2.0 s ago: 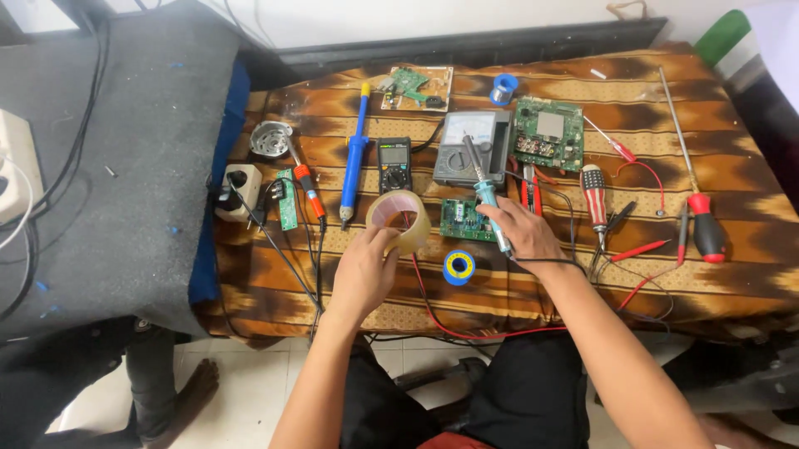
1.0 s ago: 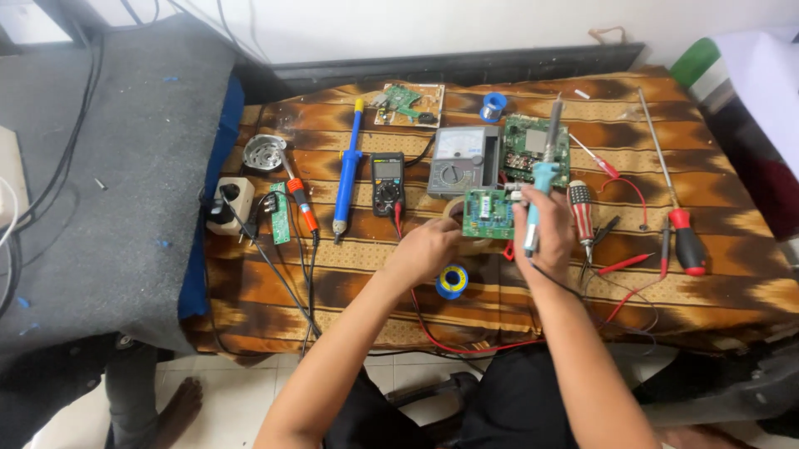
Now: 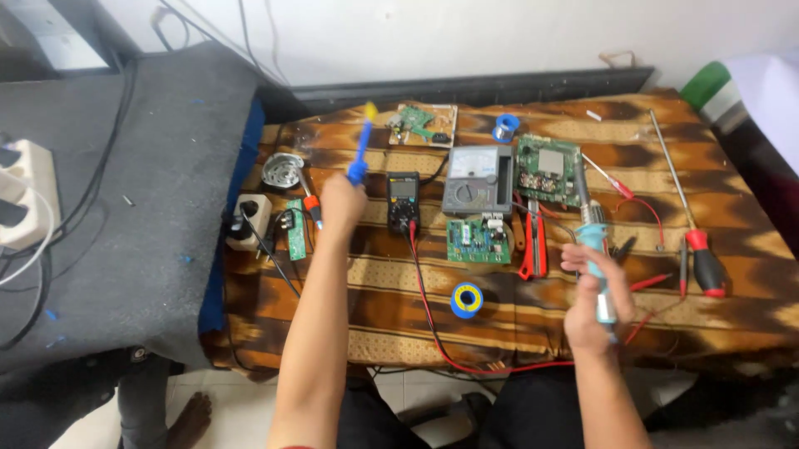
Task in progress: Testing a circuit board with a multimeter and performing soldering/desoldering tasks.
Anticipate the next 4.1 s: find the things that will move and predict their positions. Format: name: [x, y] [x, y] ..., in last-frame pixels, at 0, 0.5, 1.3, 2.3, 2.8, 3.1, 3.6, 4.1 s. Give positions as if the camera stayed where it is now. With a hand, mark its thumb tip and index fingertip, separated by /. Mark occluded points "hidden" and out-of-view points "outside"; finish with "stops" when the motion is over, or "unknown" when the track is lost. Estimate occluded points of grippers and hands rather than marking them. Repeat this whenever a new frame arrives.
small green circuit board with white connectors: [478, 241] [478, 241] [478, 241] [494, 245] [477, 231] [480, 231] stops
light blue soldering iron: [593, 239] [565, 283] [635, 280] [602, 287] [596, 289] [576, 293] [561, 300] [554, 300]
blue and yellow desoldering pump: [358, 168] [482, 378] [439, 247] [443, 238] [426, 222] [428, 225] [424, 223] [437, 185]
left hand: [359, 187]/[346, 186] [480, 389]/[480, 357] [458, 255]/[447, 262] [465, 253]/[455, 240] [443, 235]/[441, 229] [447, 241]/[440, 232] [442, 226]/[433, 232] [426, 198]/[436, 164]
right hand: [591, 279]/[582, 249] [610, 321]/[570, 298] [668, 331]/[643, 296] [634, 327]/[609, 300] [626, 330]/[604, 302] [604, 335]/[581, 302] [588, 330]/[569, 304] [580, 325]/[561, 303]

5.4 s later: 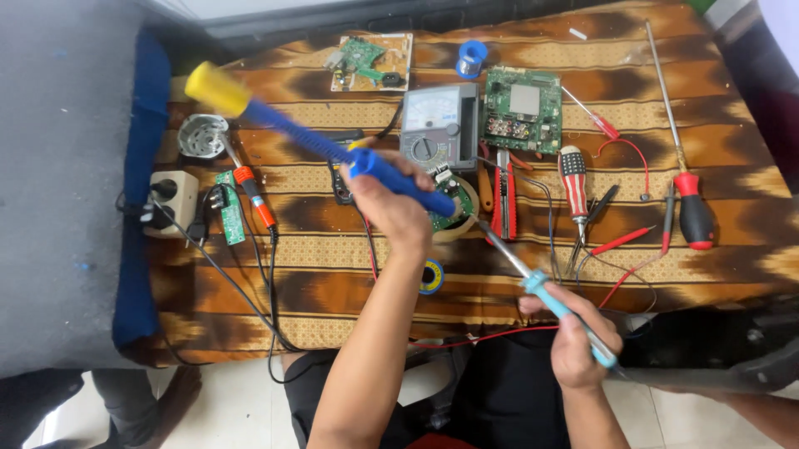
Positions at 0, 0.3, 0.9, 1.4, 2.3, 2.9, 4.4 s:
light blue soldering iron: [536, 283] [596, 284] [521, 323] [584, 264] [535, 266] [541, 264] [610, 269]
blue and yellow desoldering pump: [368, 167] [382, 260] [493, 399] [390, 213] [379, 205] [377, 141] [391, 225]
left hand: [355, 180]/[377, 150] [403, 284]/[397, 251] [521, 394]/[524, 369] [412, 220]/[384, 192] [401, 205]/[382, 179] [362, 159]/[382, 119] [400, 259]/[414, 213]
right hand: [568, 315]/[550, 286] [642, 332]/[619, 293] [588, 381]/[540, 331] [627, 304]/[604, 270] [563, 282]/[548, 264] [569, 277]/[552, 260] [665, 307]/[637, 270]

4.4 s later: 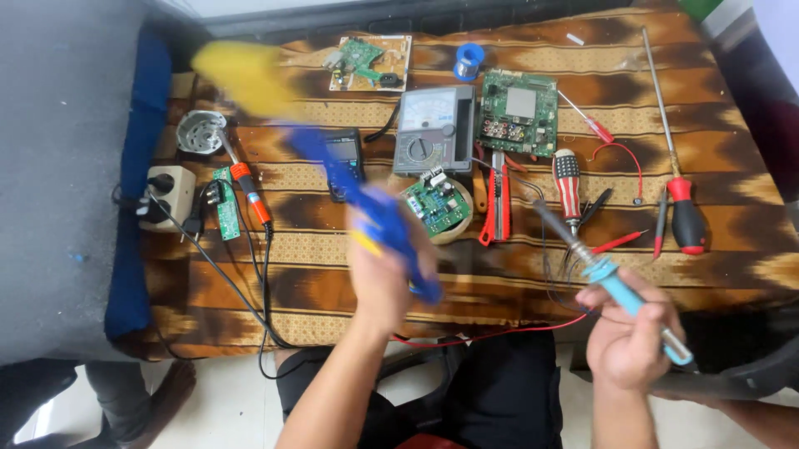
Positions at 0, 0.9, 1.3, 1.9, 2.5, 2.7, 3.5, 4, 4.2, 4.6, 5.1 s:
light blue soldering iron: [602, 272] [574, 234] [545, 230] [546, 222] [547, 220] [546, 221] [572, 225] [550, 273] [475, 318] [583, 232] [535, 250]
blue and yellow desoldering pump: [381, 221] [441, 250] [347, 170] [359, 173] [378, 164] [382, 168] [358, 185] [454, 372] [447, 394] [457, 317] [354, 185]
left hand: [387, 253]/[405, 210] [455, 276]/[437, 266] [321, 196]/[345, 140] [338, 197]/[356, 149] [361, 187]/[374, 137] [367, 195]/[377, 142] [337, 214]/[347, 156] [453, 391]/[452, 357] [470, 390]/[475, 374] [479, 379]/[467, 304] [343, 216]/[346, 153]
right hand: [655, 310]/[628, 273] [607, 256]/[591, 235] [570, 232]/[557, 219] [573, 219]/[557, 212] [573, 216]/[557, 209] [573, 217]/[557, 208] [607, 223]/[589, 212] [597, 292]/[564, 272] [511, 355]/[481, 322] [612, 254]/[605, 224] [565, 259]/[548, 240]

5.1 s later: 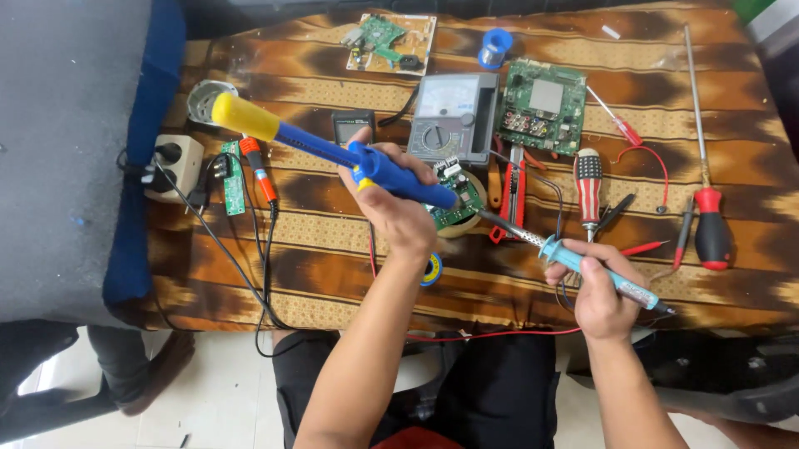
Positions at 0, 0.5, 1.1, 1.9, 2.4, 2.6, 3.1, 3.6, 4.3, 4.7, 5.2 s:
light blue soldering iron: [552, 251] [551, 251] [551, 249] [553, 248] [622, 246] [565, 296] [604, 240] [565, 237] [562, 228] stops
blue and yellow desoldering pump: [372, 167] [383, 168] [388, 181] [385, 174] [446, 293] [463, 393] [463, 331] [371, 178] [385, 184] [383, 178] [389, 167]
left hand: [359, 199]/[366, 133] [375, 200]/[378, 136] [383, 220]/[382, 145] [382, 199]/[384, 142] [485, 353]/[472, 305] [474, 424]/[469, 382] [479, 363]/[462, 322] [355, 207]/[375, 144] [375, 209]/[389, 151] [373, 204]/[390, 145] [379, 191]/[392, 138]
right hand: [584, 262]/[567, 242] [582, 262]/[565, 244] [582, 259]/[564, 242] [584, 257]/[565, 241] [676, 276]/[645, 246] [625, 329]/[579, 291] [644, 273]/[627, 240] [593, 241]/[582, 228] [586, 234]/[578, 220] stops

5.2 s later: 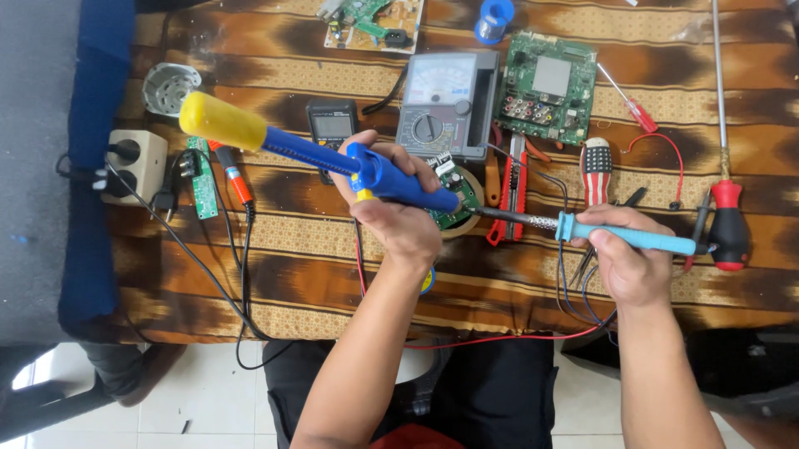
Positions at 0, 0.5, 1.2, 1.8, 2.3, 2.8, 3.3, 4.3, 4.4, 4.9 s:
light blue soldering iron: [568, 227] [622, 237] [501, 307] [548, 312] [670, 256] [511, 323] [572, 278] [549, 275] [548, 276] [538, 285]
blue and yellow desoldering pump: [372, 172] [290, 184] [479, 392] [461, 244] [608, 162] [563, 172] stops
blue solder spool with yellow label: [426, 279] [426, 279] [426, 279] [426, 279] [413, 291] [457, 335] [430, 318] [431, 269] stops
left hand: [357, 214]/[373, 141] [255, 234]/[302, 157] [503, 401]/[502, 380] [471, 294]/[450, 249] [424, 307]/[405, 275] [470, 351]/[452, 305] [449, 304]/[437, 276] [439, 248]/[434, 246] [439, 248]/[434, 246] [444, 244]/[440, 242]
right hand: [593, 234]/[585, 219] [663, 249]/[643, 231] [557, 369]/[514, 319] [513, 360]/[546, 333] [607, 279]/[648, 255] [496, 342]/[491, 339] [558, 310]/[563, 287] [590, 295]/[565, 267] [588, 299]/[562, 269] [573, 312]/[552, 277]

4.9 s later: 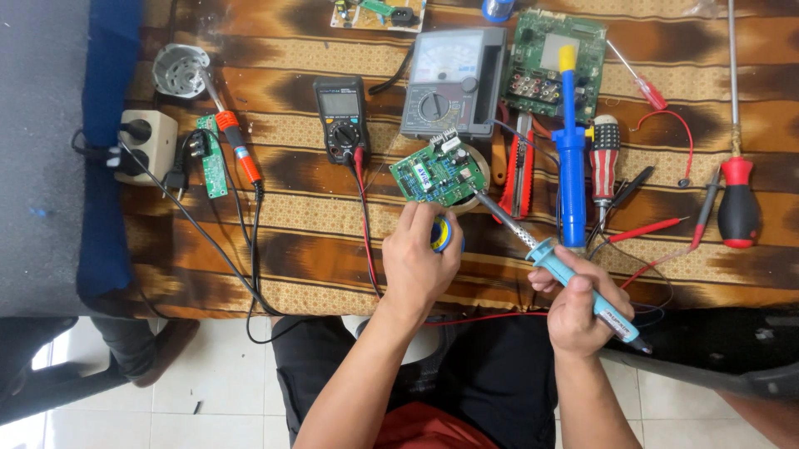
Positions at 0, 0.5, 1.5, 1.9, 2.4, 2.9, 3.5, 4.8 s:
light blue soldering iron: [543, 254] [542, 253] [544, 254] [545, 253] [544, 253] [543, 253] [595, 244] [480, 225]
blue solder spool with yellow label: [441, 234] [442, 232] [455, 228] [460, 225] [462, 223] [462, 221] [316, 236] [316, 236]
left hand: [450, 215]/[446, 213] [451, 214]/[446, 212] [463, 211]/[457, 209] [467, 210]/[460, 208] [470, 210]/[462, 207] [469, 209]/[461, 204] [413, 231]/[373, 183] [441, 243]/[426, 221]
right hand: [578, 279]/[558, 247] [574, 278]/[554, 247] [579, 280]/[558, 247] [583, 277]/[560, 247] [578, 279]/[558, 247] [578, 278]/[556, 247] [586, 281]/[594, 246] [470, 245]/[466, 233]

